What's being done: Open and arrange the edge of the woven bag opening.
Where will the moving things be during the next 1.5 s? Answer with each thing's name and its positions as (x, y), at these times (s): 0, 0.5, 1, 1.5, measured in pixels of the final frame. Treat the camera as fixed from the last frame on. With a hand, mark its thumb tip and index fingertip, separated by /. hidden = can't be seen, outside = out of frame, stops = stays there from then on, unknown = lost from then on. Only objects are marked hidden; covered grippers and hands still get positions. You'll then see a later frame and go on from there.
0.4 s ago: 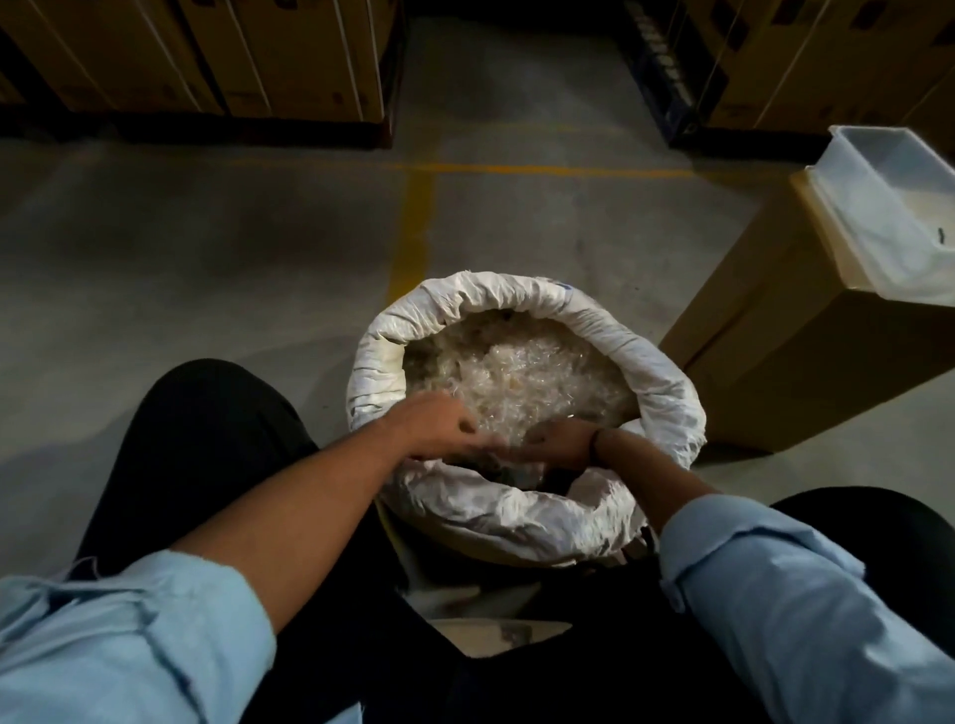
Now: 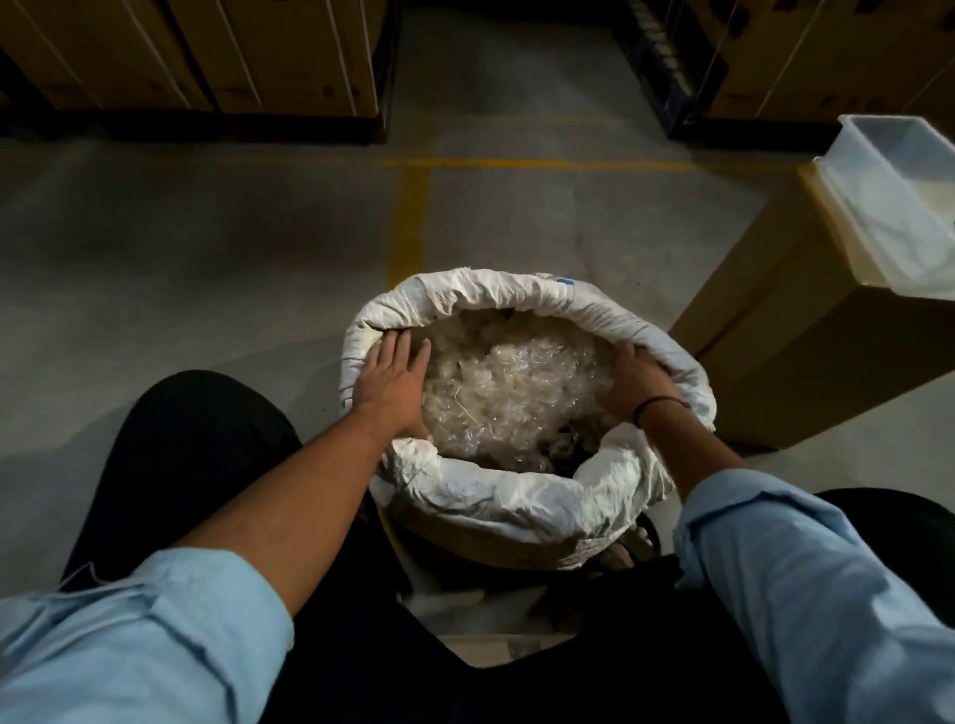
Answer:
white woven bag of clear plastic packets: (524, 415) (513, 411) (509, 396) (504, 373)
left hand: (433, 433)/(423, 335) (486, 367)/(479, 321) (467, 331)/(461, 276) (481, 310)/(482, 263)
right hand: (596, 387)/(625, 337) (522, 353)/(526, 309) (522, 358)/(525, 321) (517, 315)/(526, 275)

